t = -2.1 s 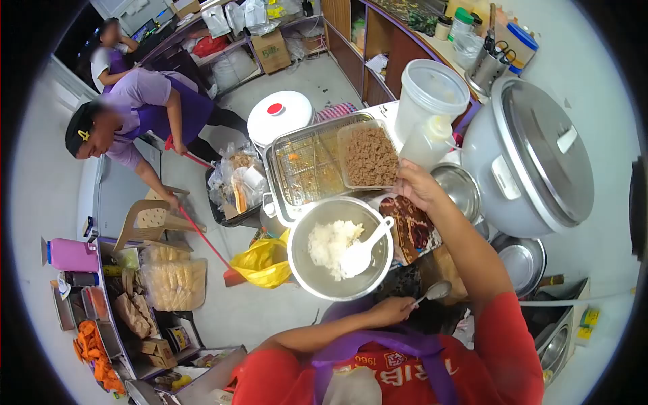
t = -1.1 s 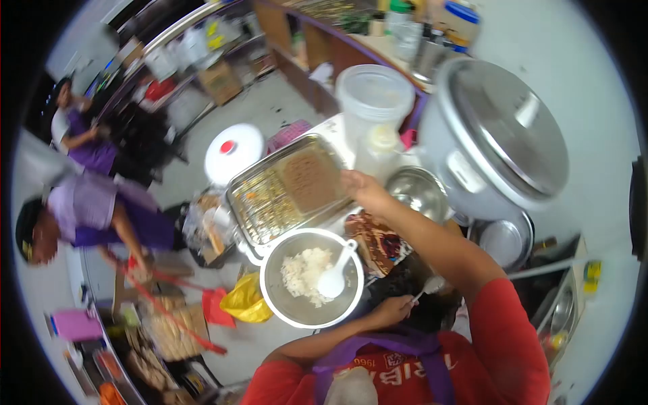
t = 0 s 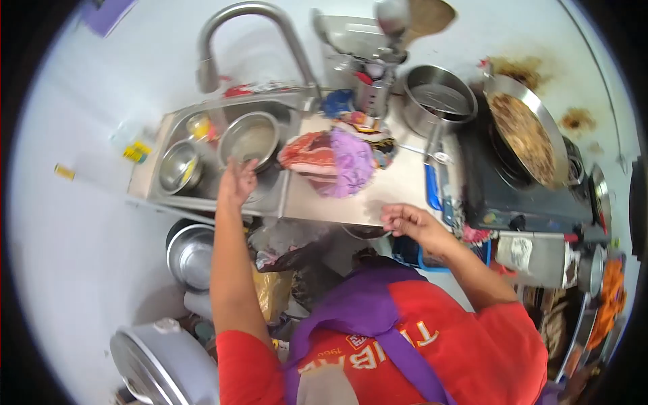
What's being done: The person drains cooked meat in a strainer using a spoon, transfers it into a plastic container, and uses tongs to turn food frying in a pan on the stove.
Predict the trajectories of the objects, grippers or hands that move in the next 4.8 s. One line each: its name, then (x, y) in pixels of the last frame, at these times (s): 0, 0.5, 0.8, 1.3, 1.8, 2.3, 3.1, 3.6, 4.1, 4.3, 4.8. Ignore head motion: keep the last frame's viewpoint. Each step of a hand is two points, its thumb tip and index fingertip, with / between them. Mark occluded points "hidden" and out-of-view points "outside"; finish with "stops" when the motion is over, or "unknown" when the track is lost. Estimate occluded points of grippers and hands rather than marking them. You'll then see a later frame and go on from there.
small white plastic spoon: (429, 154) (429, 154) (429, 154) (405, 164) (460, 221) (448, 234) outside outside outside stops
clear plastic lid: hidden hidden hidden hidden hidden (385, 206) outside outside outside outside outside
left hand: (232, 157)/(248, 159) (283, 224)/(286, 216) (305, 245)/(307, 235) (352, 256)/(352, 243) (445, 210)/(448, 201) (380, 240)/(387, 226) outside outside outside outside outside
right hand: (395, 223)/(384, 211) (455, 205)/(453, 189) (447, 192)/(444, 183) (422, 169)/(420, 165) (466, 222)/(464, 209) (433, 221)/(428, 217) outside outside outside outside outside

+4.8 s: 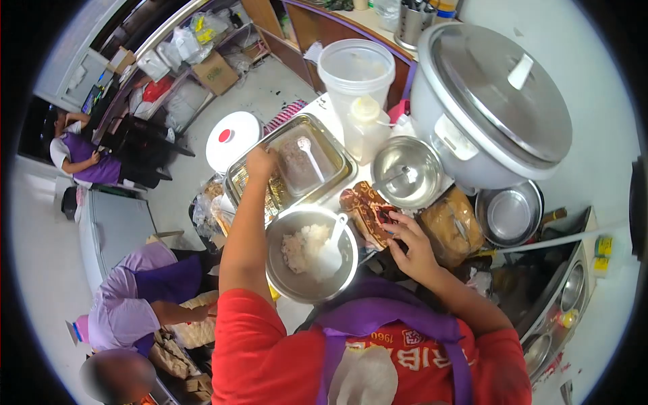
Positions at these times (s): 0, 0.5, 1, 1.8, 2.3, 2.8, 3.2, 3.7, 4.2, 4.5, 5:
left hand: (273, 150)/(267, 147) (445, 216)/(456, 199) outside outside (452, 392)/(447, 390) (453, 398)/(447, 401) (443, 400)/(437, 402) (435, 351)/(436, 340) (424, 393)/(421, 388) (404, 377)/(407, 373) (391, 395)/(398, 387)
right hand: (393, 240)/(387, 226) (474, 309)/(478, 298) outside outside (409, 373)/(410, 371) (394, 354)/(391, 352) (390, 361)/(386, 359) (385, 343)/(377, 332) outside outside outside

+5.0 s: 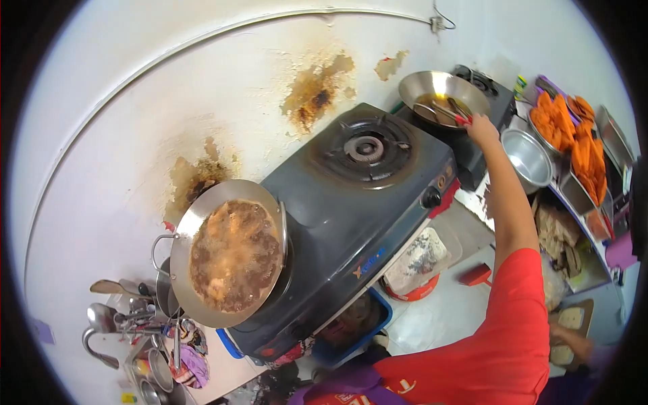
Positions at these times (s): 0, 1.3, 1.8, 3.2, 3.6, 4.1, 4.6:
red-handled metal tongs: (448, 112) (211, 318) (194, 309) (219, 299) (201, 334) (205, 327) (209, 304)
left hand: (285, 376)/(282, 376) (295, 402)/(294, 396) outside/(231, 401) (159, 364)/(155, 359) (154, 337)/(152, 333) (143, 345)/(142, 343) unknown
right hand: (464, 123)/(473, 119) (262, 341)/(218, 322) (230, 330)/(198, 309) (253, 329)/(247, 296) (242, 373)/(225, 348) (239, 357)/(228, 335) (236, 336)/(245, 307)

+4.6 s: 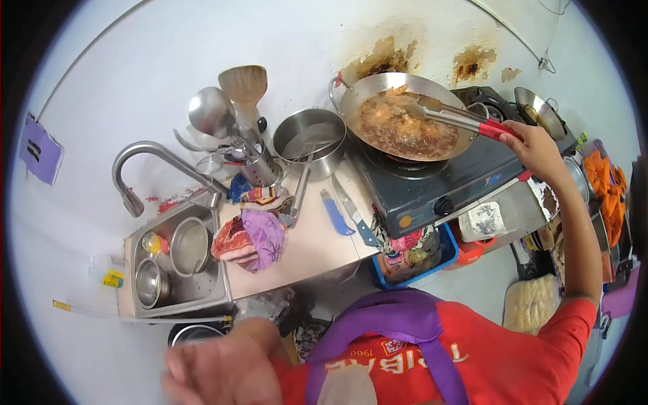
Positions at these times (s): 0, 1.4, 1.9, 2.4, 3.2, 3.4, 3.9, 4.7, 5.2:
red-handled metal tongs: (466, 119) hidden hidden hidden (472, 137) (474, 141) (474, 133) (485, 127) (471, 124)
blue utility cutter: (335, 214) (335, 214) (335, 214) (335, 214) (312, 228) (294, 227) (289, 243) stops
kitchen knife with gray-blue handle: (353, 212) (353, 212) (353, 212) (353, 212) (326, 209) (305, 216) (301, 199) stops
purple and red patterned cloth bundle: (249, 239) (249, 239) (249, 239) (249, 239) (249, 239) (249, 239) (244, 239) (337, 231) (328, 212)

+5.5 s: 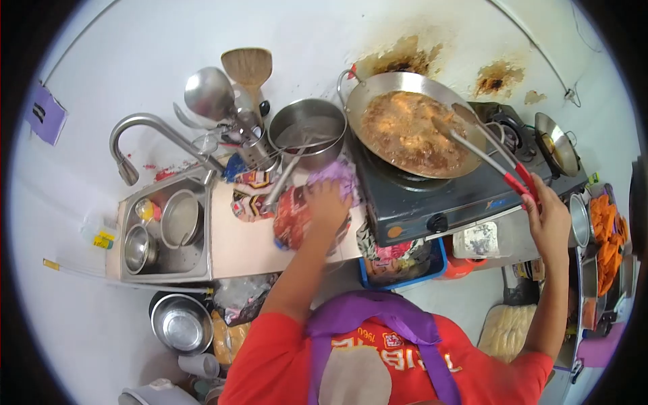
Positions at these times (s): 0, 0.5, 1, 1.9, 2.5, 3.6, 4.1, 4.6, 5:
red-handled metal tongs: (489, 154) (487, 149) (489, 163) (473, 153) (455, 141) (441, 151) (471, 137) (471, 135) (321, 118)
purple and red patterned cloth bundle: (316, 206) (314, 203) (306, 208) (297, 226) (298, 226) (297, 224) (299, 216) (302, 225) (302, 225)
left hand: (350, 196)/(338, 179) (352, 193)/(348, 173) (343, 205)/(346, 191) (330, 240)/(335, 227) (331, 241)/(336, 228) (333, 238)/(337, 223) (341, 208)/(339, 193) (340, 250)/(342, 230) (330, 299)/(332, 281)
right hand: (528, 195)/(536, 174) (527, 192)/(534, 170) (529, 207)/(537, 181) (517, 176)/(519, 172) (490, 162)/(495, 153) (479, 183)/(486, 163) (507, 178)/(512, 156) (517, 180)/(522, 157) (341, 134)/(357, 122)

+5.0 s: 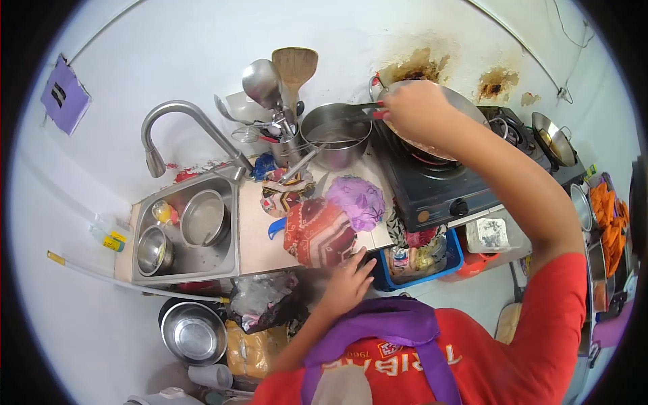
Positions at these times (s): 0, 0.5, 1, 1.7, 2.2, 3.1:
red-handled metal tongs: (364, 110) (338, 111) (327, 89) stops
left hand: (371, 280)/(373, 262) (332, 289)/(331, 272) (333, 285)/(333, 269) (361, 279)/(364, 262) (421, 279)/(431, 267) unknown
right hand: (389, 118)/(401, 109) (355, 105)/(351, 97) (333, 80)/(328, 52) (546, 64)/(523, 16) unknown

